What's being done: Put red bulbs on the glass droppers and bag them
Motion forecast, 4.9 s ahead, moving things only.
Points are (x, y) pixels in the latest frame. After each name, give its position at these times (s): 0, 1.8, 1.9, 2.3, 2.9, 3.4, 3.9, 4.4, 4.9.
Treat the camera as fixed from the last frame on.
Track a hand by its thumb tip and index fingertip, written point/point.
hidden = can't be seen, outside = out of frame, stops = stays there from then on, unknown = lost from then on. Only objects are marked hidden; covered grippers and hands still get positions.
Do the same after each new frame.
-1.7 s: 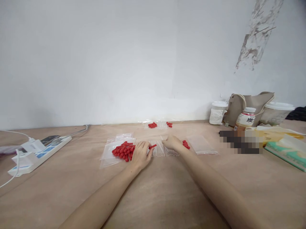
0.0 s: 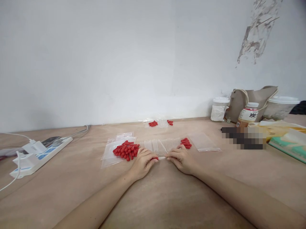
red rubber bulb: (155, 159) (181, 132) (187, 134) (189, 138) stops
clear glass dropper tube: (166, 158) (186, 140) (193, 142) (193, 145) hidden hidden hidden (194, 146) (194, 146)
red rubber bulb: hidden hidden hidden hidden hidden (184, 145) (184, 144) (171, 153) (169, 157)
clear glass dropper tube: (163, 146) (163, 146) (163, 146) (163, 146) (163, 146) (164, 147) (165, 148) (156, 155) (158, 158)
left hand: (157, 159)/(158, 161) (151, 156)/(151, 145) (151, 157)/(152, 147) (152, 157)/(153, 150) (152, 151)/(152, 151) (164, 143)/(158, 142) (165, 141)/(161, 141) (152, 157)/(153, 158) (155, 158)/(158, 158)
right hand: (169, 157)/(164, 158) (186, 140)/(187, 145) (190, 139)/(192, 144) (193, 141)/(194, 145) (184, 144)/(182, 143) (184, 141)/(183, 142) (185, 141)/(183, 141) (171, 155)/(168, 154) (169, 160)/(168, 159)

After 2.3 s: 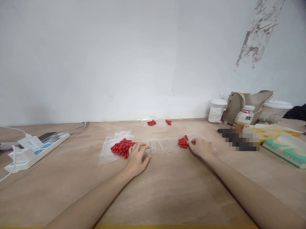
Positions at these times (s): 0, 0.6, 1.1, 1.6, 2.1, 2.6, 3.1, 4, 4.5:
red rubber bulb: hidden hidden (181, 145) (181, 144) (168, 152) (167, 156) (167, 157) (167, 158) (166, 161)
clear glass dropper tube: (161, 146) (161, 146) (162, 147) (162, 147) (154, 153) (155, 156) (157, 156) (158, 158) (157, 160)
left hand: (149, 156)/(150, 148) (149, 149)/(150, 149) (162, 142)/(156, 141) (163, 140)/(159, 140) (149, 155)/(150, 156) (152, 157)/(155, 156) (150, 157)/(158, 156) (154, 160)/(160, 159) (156, 161)/(160, 162)
right hand: (190, 141)/(191, 145) (181, 143)/(180, 143) (182, 140)/(181, 142) (182, 141)/(180, 141) (168, 153)/(165, 153) (166, 158)/(165, 157) (165, 158)/(163, 159) (165, 161)/(163, 161) (164, 163)/(160, 163)

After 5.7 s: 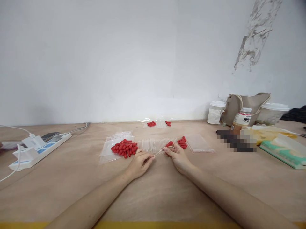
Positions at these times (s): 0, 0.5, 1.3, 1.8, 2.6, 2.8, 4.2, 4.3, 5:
red rubber bulb: (169, 144) (189, 137) (187, 139) stops
clear glass dropper tube: (158, 153) (194, 145) (192, 148) stops
red rubber bulb: hidden hidden hidden (184, 137) (173, 151) (173, 149) (167, 158) stops
clear glass dropper tube: hidden hidden hidden hidden hidden (147, 137) (157, 158) stops
left hand: (154, 159)/(155, 161) (154, 161)/(155, 160) (153, 161)/(152, 163) (143, 150)/(143, 151) (145, 142)/(141, 143) (147, 139)/(144, 141) (154, 160)/(159, 159) (154, 160)/(159, 159) (157, 161)/(161, 161)
right hand: (165, 148)/(167, 148) (189, 140)/(190, 140) (179, 142)/(179, 141) (180, 136)/(179, 137) (171, 152)/(170, 150) (171, 150)/(169, 148) (167, 160)/(163, 161) (167, 160)/(162, 161) (163, 162)/(160, 162)

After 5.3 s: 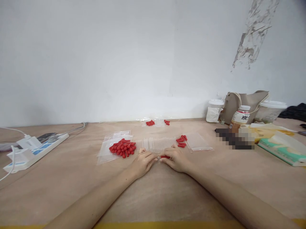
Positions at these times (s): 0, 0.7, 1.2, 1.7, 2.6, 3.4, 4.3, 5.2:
red rubber bulb: (164, 156) (168, 152) (183, 128) (184, 135) hidden (184, 136) stops
clear glass dropper tube: (155, 158) (157, 155) (187, 138) (189, 143) hidden (189, 145) stops
red rubber bulb: hidden hidden hidden hidden (180, 141) (164, 156) (168, 152) (163, 155)
clear glass dropper tube: hidden hidden hidden hidden hidden (147, 145) (152, 153) (153, 155)
left hand: (156, 159)/(160, 157) (153, 157)/(153, 159) (156, 160)/(156, 161) (155, 160)/(154, 162) (155, 159)/(154, 162) (147, 140)/(141, 141) (147, 153)/(150, 155) (149, 157)/(155, 156)
right hand: (161, 160)/(158, 158) (166, 159)/(165, 150) (180, 131)/(180, 129) (183, 136)/(185, 135) (179, 138)/(179, 139) (166, 158)/(160, 155) (168, 154)/(164, 151) (162, 157)/(158, 156)

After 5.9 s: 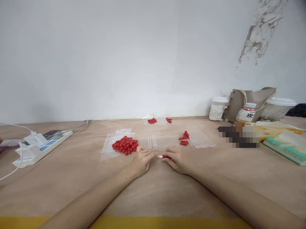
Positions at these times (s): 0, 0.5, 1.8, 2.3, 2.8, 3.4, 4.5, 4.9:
red rubber bulb: (165, 156) (165, 157) (188, 126) (187, 129) (188, 134) stops
clear glass dropper tube: (156, 156) (156, 157) (190, 138) (191, 140) (192, 141) stops
red rubber bulb: hidden hidden hidden hidden (183, 138) (168, 150) (169, 149) (167, 153)
clear glass dropper tube: hidden hidden hidden hidden hidden (152, 142) (155, 151) (156, 152)
left hand: (151, 156)/(158, 157) (155, 157)/(159, 159) (155, 154)/(155, 156) (154, 155)/(154, 158) (153, 153)/(153, 154) (151, 139)/(147, 138) (146, 152)/(153, 150) (150, 154)/(156, 152)
right hand: (164, 159)/(161, 158) (164, 159)/(159, 158) (185, 126)/(185, 126) (184, 129)/(186, 129) (183, 140)/(184, 143) (168, 150)/(169, 151) (169, 151)/(165, 150) (167, 154)/(163, 154)

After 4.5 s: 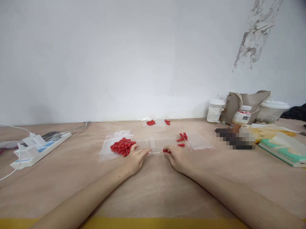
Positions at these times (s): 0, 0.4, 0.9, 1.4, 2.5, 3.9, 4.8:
red rubber bulb: (166, 151) (165, 155) (165, 157) (165, 157) (175, 135) (182, 135) (182, 135)
clear glass dropper tube: (153, 153) (154, 154) (155, 156) (156, 157) (165, 147) hidden (189, 144)
red rubber bulb: (181, 145) (181, 145) (181, 145) (181, 145) hidden (179, 142) (166, 154)
left hand: (145, 154)/(151, 152) (148, 155)/(154, 154) (148, 157)/(157, 155) (148, 158)/(156, 157) (152, 158)/(155, 150) (151, 157)/(152, 158) (154, 141)/(147, 141)
right hand: (167, 153)/(163, 152) (165, 156)/(161, 156) (166, 157)/(161, 158) (165, 160)/(162, 160) (172, 137)/(170, 132) (180, 144)/(184, 143) (167, 155)/(168, 155)

